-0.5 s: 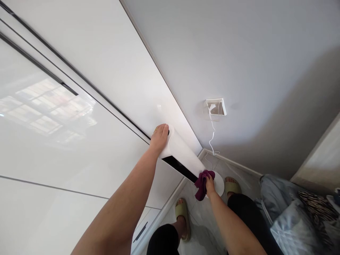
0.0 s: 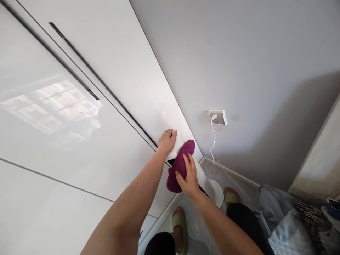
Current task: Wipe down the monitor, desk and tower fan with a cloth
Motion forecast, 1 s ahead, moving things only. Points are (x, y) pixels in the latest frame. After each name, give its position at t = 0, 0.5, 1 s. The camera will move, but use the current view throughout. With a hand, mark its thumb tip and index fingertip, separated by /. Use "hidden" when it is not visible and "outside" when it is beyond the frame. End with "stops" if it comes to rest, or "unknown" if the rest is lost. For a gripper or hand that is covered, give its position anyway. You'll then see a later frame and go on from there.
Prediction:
purple cloth: (180, 166) (178, 151) (197, 166)
right hand: (177, 171)/(182, 155) (175, 146)/(176, 130) (198, 155)/(195, 154)

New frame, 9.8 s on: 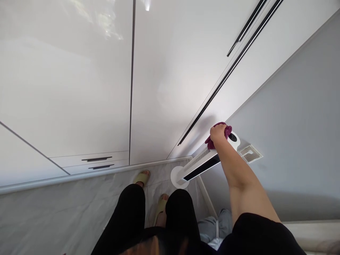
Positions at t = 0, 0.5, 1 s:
purple cloth: (219, 135) (187, 158) (163, 203)
right hand: (211, 134)/(214, 132) (189, 155)/(188, 152) (171, 192)/(166, 184)

